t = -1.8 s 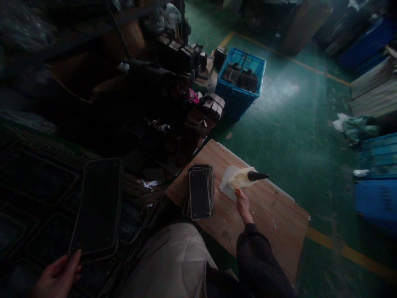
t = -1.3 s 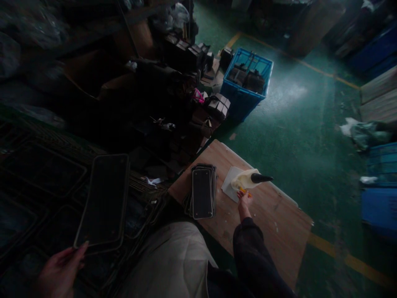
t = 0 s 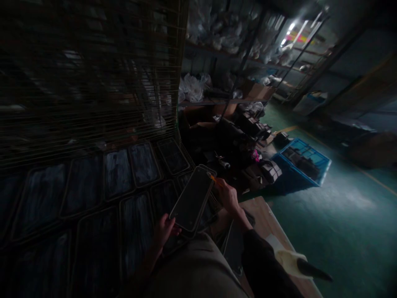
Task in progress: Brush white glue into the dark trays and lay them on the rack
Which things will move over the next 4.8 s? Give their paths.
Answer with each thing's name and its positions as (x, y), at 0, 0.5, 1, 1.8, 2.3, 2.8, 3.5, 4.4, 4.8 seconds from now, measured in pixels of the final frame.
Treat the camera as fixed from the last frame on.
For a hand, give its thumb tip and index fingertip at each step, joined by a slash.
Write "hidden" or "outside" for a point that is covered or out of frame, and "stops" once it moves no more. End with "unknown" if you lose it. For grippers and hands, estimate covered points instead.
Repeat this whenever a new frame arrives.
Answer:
orange-handled glue brush: (214, 180) (204, 199) (204, 189) (197, 176) (178, 223) (206, 179) (204, 176) (196, 217) (191, 219)
right hand: (218, 184)/(215, 180) (207, 206)/(204, 202) (210, 191)/(208, 188) (200, 182)/(197, 178) (189, 226)/(184, 222) (210, 184)/(207, 179) (205, 184)/(206, 181) (200, 228)/(197, 224) (197, 231)/(193, 225)

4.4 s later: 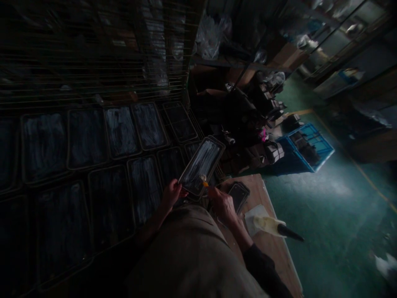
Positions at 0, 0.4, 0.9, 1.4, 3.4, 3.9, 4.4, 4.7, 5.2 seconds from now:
orange-handled glue brush: (207, 185) (202, 185) (224, 171) (226, 155) hidden hidden (221, 168) (225, 156) (212, 186)
dark rectangular tray: (202, 166) (201, 167) (201, 168) (202, 168) hidden outside hidden hidden hidden
left hand: (183, 184)/(180, 182) (184, 184)/(181, 184) (188, 183)/(182, 183) (191, 185)/(186, 185) unknown
right hand: (210, 194)/(206, 190) (208, 196)/(203, 191) (231, 183)/(227, 175) (228, 161)/(223, 154) unknown

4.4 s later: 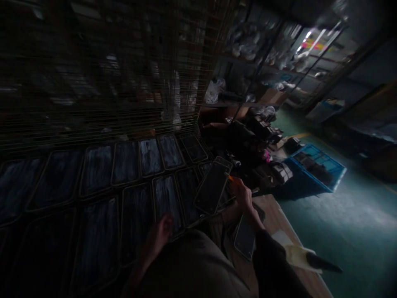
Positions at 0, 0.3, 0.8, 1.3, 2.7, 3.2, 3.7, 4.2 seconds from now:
orange-handled glue brush: (231, 178) (234, 170) (225, 195) (224, 189) (210, 198) (218, 194) (220, 176) (228, 192)
right hand: (235, 184)/(233, 180) (235, 174)/(231, 171) (229, 204)/(225, 202) (232, 186)/(227, 188) (218, 200)/(213, 200) (226, 192)/(221, 193) (227, 180)/(223, 179) (235, 192)/(231, 194)

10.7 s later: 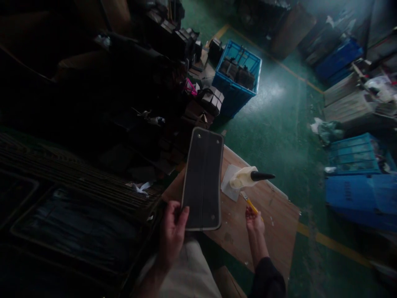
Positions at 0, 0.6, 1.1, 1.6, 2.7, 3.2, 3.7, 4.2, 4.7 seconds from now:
orange-handled glue brush: (251, 205) (243, 196) (220, 189) (213, 195) (204, 198) (199, 191) (203, 220) (212, 184) (208, 191)
dark rectangular tray: (203, 180) (203, 204) (200, 200) stops
left hand: (186, 211)/(182, 213) (192, 217)/(189, 220) (191, 219)/(188, 222) stops
right hand: (258, 208)/(254, 208) (251, 201)/(248, 198) (225, 195)/(223, 190) (217, 204)/(214, 199) (210, 204)/(207, 200) (203, 199)/(201, 195) (208, 220)/(205, 218) (216, 193)/(214, 189) (212, 199)/(209, 195)

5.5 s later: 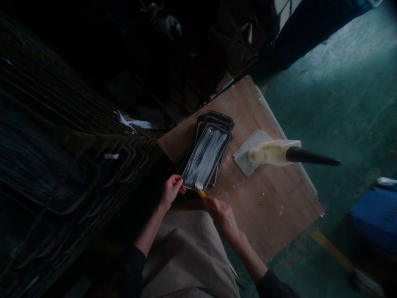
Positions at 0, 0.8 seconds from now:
orange-handled glue brush: (203, 195) (209, 158)
right hand: (209, 205)/(205, 199) (213, 172)/(209, 166)

